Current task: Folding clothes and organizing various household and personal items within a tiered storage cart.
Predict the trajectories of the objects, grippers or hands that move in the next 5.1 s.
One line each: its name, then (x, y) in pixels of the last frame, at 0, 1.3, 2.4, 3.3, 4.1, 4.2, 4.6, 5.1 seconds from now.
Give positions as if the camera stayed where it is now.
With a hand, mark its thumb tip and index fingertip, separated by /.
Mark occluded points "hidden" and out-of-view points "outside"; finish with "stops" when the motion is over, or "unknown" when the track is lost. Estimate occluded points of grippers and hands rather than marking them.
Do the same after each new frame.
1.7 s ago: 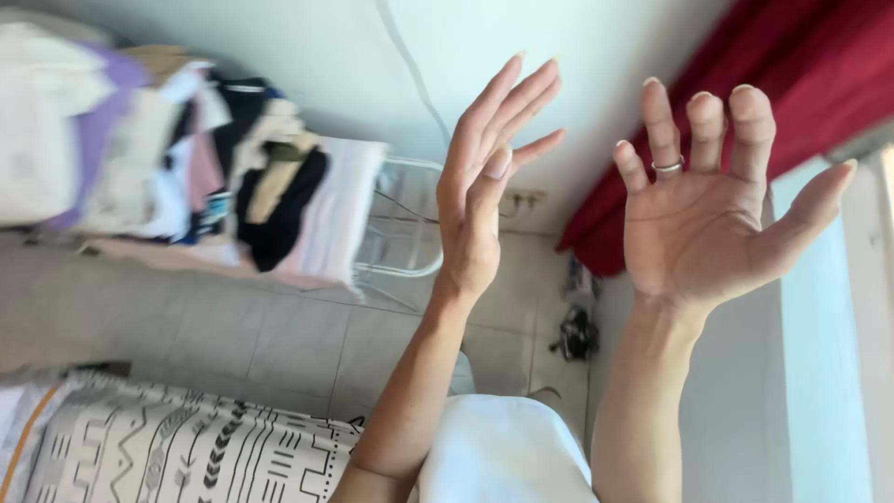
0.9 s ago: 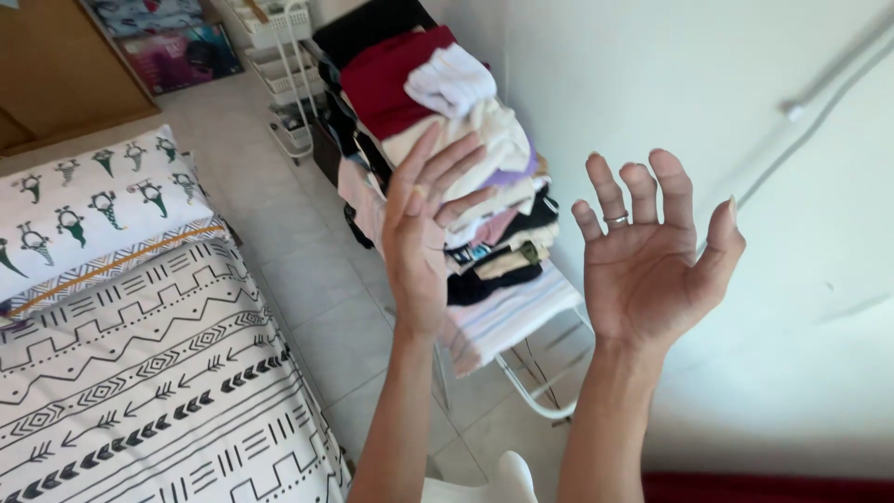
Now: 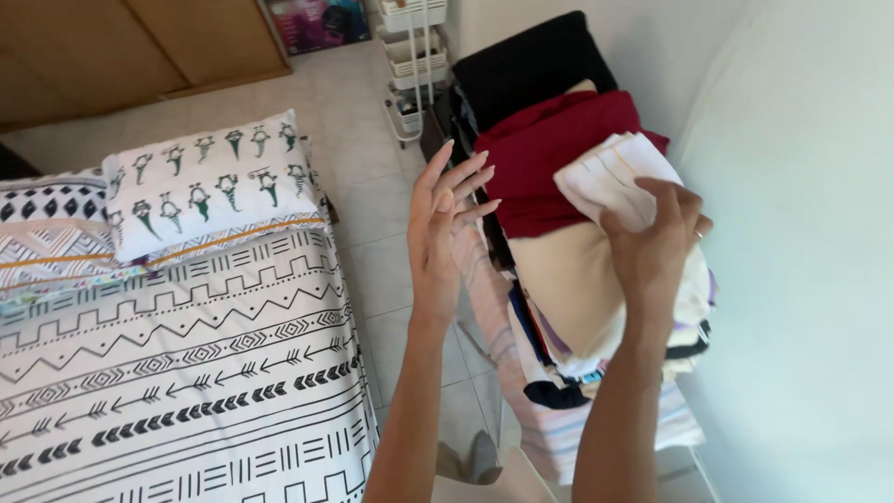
small white towel: (617, 179) (348, 107) (649, 410) outside outside outside outside outside
left hand: (441, 193)/(448, 143) (333, 83)/(340, 81) (588, 323)/(592, 341) outside outside outside outside outside
right hand: (606, 221)/(638, 185) (352, 81)/(359, 73) (729, 482)/(759, 487) outside outside outside outside outside

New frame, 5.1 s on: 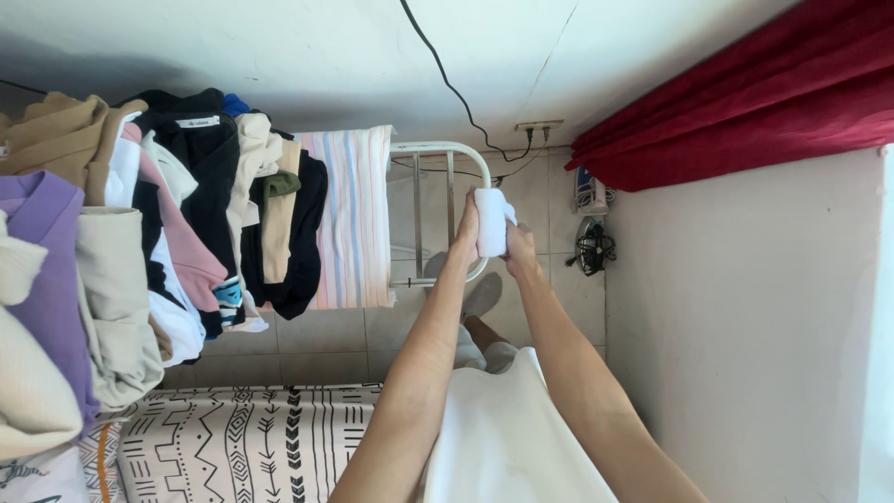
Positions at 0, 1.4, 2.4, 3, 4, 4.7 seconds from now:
small white towel: (492, 221) (476, 224) (529, 214) (528, 210) (531, 222) (531, 222)
white metal clothes rack: (203, 231) (211, 239) (269, 221) (267, 221) (288, 251) (288, 251)
left hand: (470, 185)/(500, 198) (316, 288)/(305, 288) (369, 277)/(363, 273) (370, 273)/(358, 270) (395, 276)/(396, 280) outside
right hand: (507, 217)/(501, 220) (480, 204)/(482, 200) (534, 194)/(535, 189) (533, 188)/(533, 181) (518, 180)/(548, 155) outside

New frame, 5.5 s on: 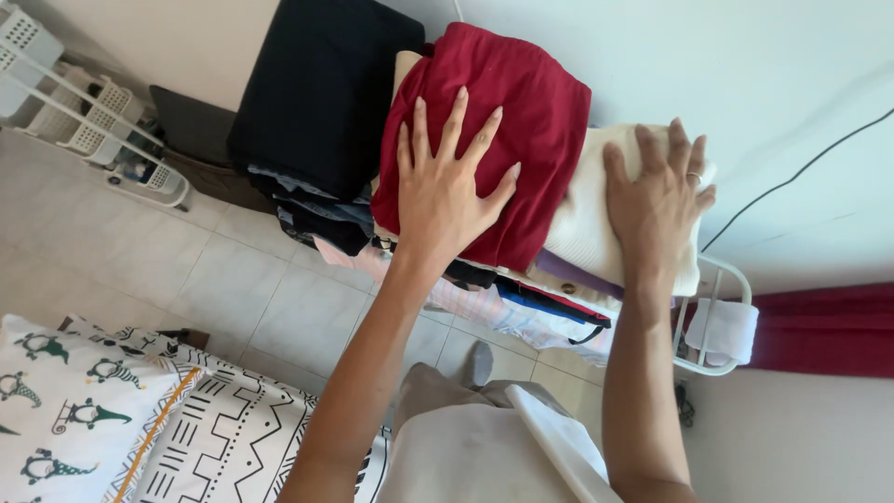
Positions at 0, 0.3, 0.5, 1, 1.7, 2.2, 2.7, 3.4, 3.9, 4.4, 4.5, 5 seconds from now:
left hand: (514, 173)/(500, 112) (520, 176)/(502, 111) (502, 176)/(494, 120) (350, 92)/(337, 45) (218, 69)/(171, 7) outside outside outside outside outside outside (150, 89)/(153, 77)
right hand: (608, 151)/(638, 132) (605, 152)/(638, 132) (598, 162)/(642, 136) (514, 166)/(558, 119) (319, 139)/(370, 71) outside outside outside outside outside outside (118, 61)/(125, 56)

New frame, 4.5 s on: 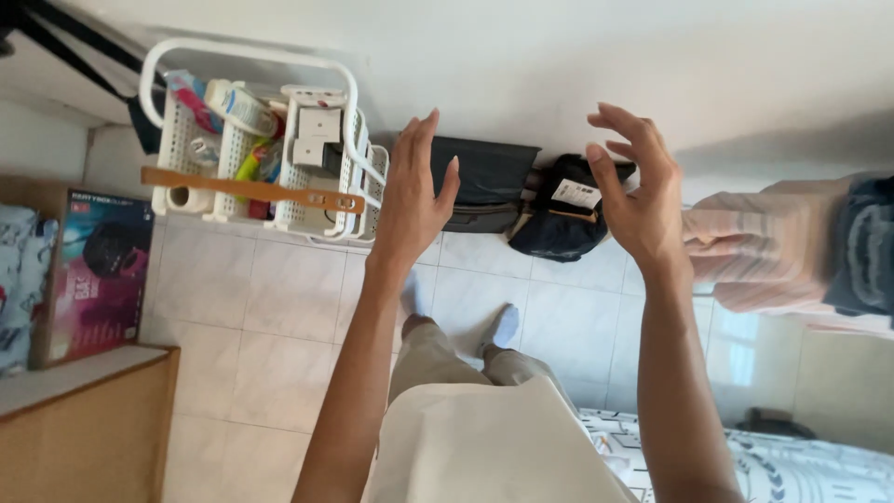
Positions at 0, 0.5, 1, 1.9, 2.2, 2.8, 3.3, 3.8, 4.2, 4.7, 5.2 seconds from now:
flat dark gray mailer package: (482, 172) (482, 172) (474, 160) (478, 202) (479, 225) (468, 237) (464, 230) (457, 220) (461, 219) (459, 197) (459, 197)
brown document bag: (479, 218) (479, 218) (479, 218) (479, 218) (479, 218) (479, 218) (479, 218) (479, 218) (479, 218) (479, 218) (455, 212)
left hand: (456, 161)/(434, 110) (456, 150)/(450, 133) (461, 162)/(451, 136) (451, 196)/(460, 182) (459, 214)/(466, 201) (454, 245)/(459, 234) (453, 234)/(457, 223) (458, 195)/(455, 160) (459, 199)/(453, 181) (454, 197)/(452, 182) (455, 224)/(451, 213)
right hand: (589, 143)/(602, 103) (508, 146)/(507, 136) (502, 151)/(500, 139) (584, 212)/(582, 205) (575, 214)/(570, 216) (515, 224)/(522, 230) (490, 231)/(485, 233) (480, 214)/(474, 217) (475, 215)/(482, 228) (463, 193)/(466, 174) (462, 190)/(465, 177)

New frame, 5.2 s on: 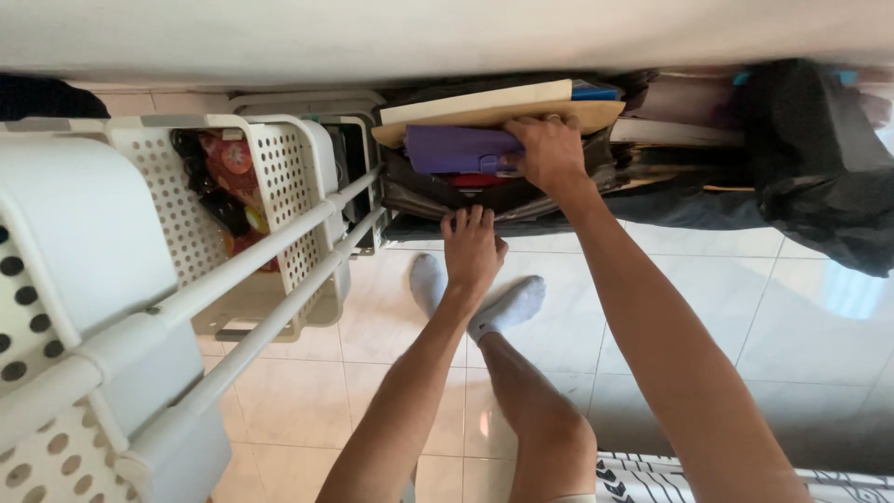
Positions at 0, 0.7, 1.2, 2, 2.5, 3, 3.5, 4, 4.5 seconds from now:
flat dark gray mailer package: (510, 228) (510, 228) (510, 228) (510, 228) (501, 222) (501, 216) (492, 213) stops
purple document case: (472, 149) (468, 147) (475, 149) (492, 141) stops
black plastic-wrapped parcel: (821, 161) (821, 161) (821, 161) (821, 161) (821, 161) (821, 161) (821, 161) (813, 157) (893, 322)
black drawstring bag: (684, 207) (684, 207) (684, 207) (684, 207) (684, 207) (684, 207) (684, 207) (726, 214) (758, 207)
brown document bag: (492, 198) (488, 194) (492, 193) (502, 180) (500, 188) stops
left hand: (495, 239)/(485, 213) (497, 234)/(483, 203) (466, 212)/(413, 178) (417, 173)/(421, 169) (418, 224)/(390, 230) (417, 216)/(401, 208) (512, 253)/(497, 239) (730, 219)/(739, 163) (734, 221)/(756, 185)
right hand: (503, 163)/(507, 128) (501, 159)/(502, 123) (510, 167)/(525, 115) (602, 172)/(585, 172) (607, 212)/(609, 206) (591, 205)/(596, 203) (816, 252)/(757, 235) outside/(859, 170) outside

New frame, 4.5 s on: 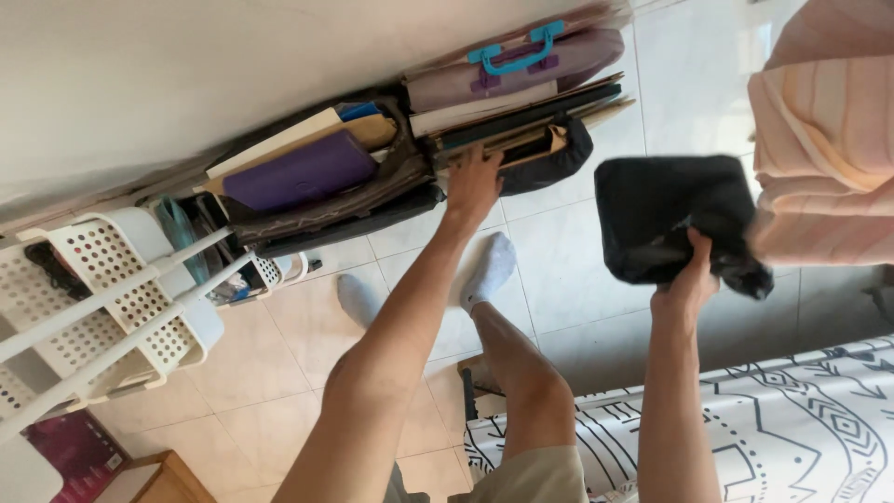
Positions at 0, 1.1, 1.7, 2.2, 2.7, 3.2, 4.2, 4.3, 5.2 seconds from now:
black plastic-wrapped parcel: (676, 221) (608, 269) (556, 211) (538, 212) (494, 234) (404, 262) (383, 255) (380, 250) (371, 249)
black drawstring bag: (534, 158) (574, 168) (544, 155) (522, 163) stops
left hand: (498, 179)/(500, 145) (549, 201)/(559, 194) (454, 210)/(454, 206) (452, 217)/(430, 210) (462, 234)/(457, 240) (395, 291)/(360, 281) (336, 270)/(357, 265) (329, 265)/(350, 255) (328, 253)/(362, 256)
right hand: (694, 232)/(696, 228) (627, 269)/(627, 272) (555, 204)/(582, 211) (537, 197)/(558, 211) (487, 223)/(517, 233) (396, 262)/(393, 236) (350, 271)/(338, 255) (350, 267)/(335, 245) (397, 233)/(420, 222)

